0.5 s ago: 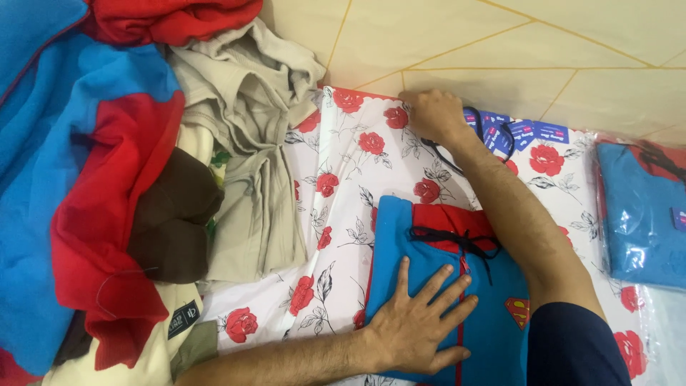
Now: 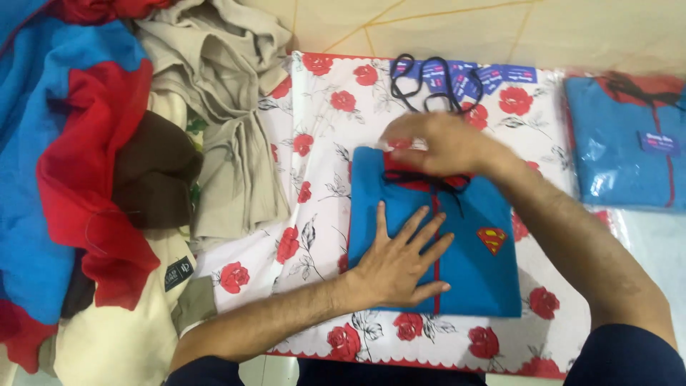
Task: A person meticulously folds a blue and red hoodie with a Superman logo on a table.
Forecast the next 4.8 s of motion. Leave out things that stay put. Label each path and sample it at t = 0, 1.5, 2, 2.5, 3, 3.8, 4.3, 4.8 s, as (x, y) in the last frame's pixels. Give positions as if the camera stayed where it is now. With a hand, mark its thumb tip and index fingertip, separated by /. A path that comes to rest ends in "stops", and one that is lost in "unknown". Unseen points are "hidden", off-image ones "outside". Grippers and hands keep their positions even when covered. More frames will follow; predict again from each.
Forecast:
folded blue and red Superman hoodie: (433, 232) (431, 222) (432, 208) (435, 200) (434, 210) stops
left hand: (448, 286)/(451, 235) (417, 318)/(407, 261) (397, 212)/(382, 170) (418, 140)/(401, 121) (408, 187)/(398, 161) (399, 222)/(394, 189) (401, 232)/(392, 195) (397, 246)/(394, 213)
right hand: (391, 153)/(378, 140) (477, 161)/(464, 152) (487, 239)/(504, 239) (455, 142)/(464, 123) (443, 185)/(452, 156) (452, 210)/(455, 180) (452, 217)/(457, 184) (453, 234)/(457, 201)

